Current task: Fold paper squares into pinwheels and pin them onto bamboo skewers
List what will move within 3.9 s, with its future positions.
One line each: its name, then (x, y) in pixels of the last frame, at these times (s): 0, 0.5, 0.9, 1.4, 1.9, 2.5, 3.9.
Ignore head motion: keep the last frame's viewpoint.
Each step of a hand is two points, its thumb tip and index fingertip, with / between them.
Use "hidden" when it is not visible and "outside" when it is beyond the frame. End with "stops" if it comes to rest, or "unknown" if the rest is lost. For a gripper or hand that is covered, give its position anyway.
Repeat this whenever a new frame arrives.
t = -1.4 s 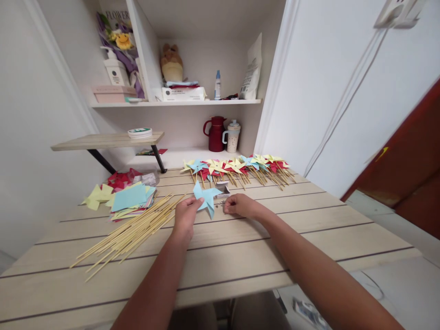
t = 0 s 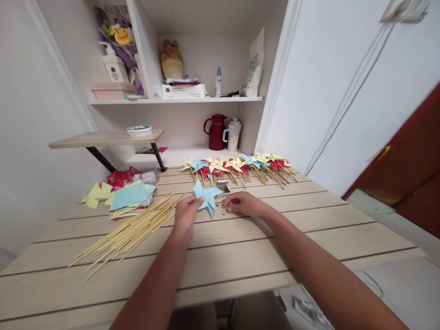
right hand: (228, 209)/(225, 208) (224, 202)/(221, 201) (219, 205)/(218, 205) (218, 206)/(216, 204) (217, 206)/(215, 204) (218, 203)/(218, 205) (217, 197)/(218, 200)

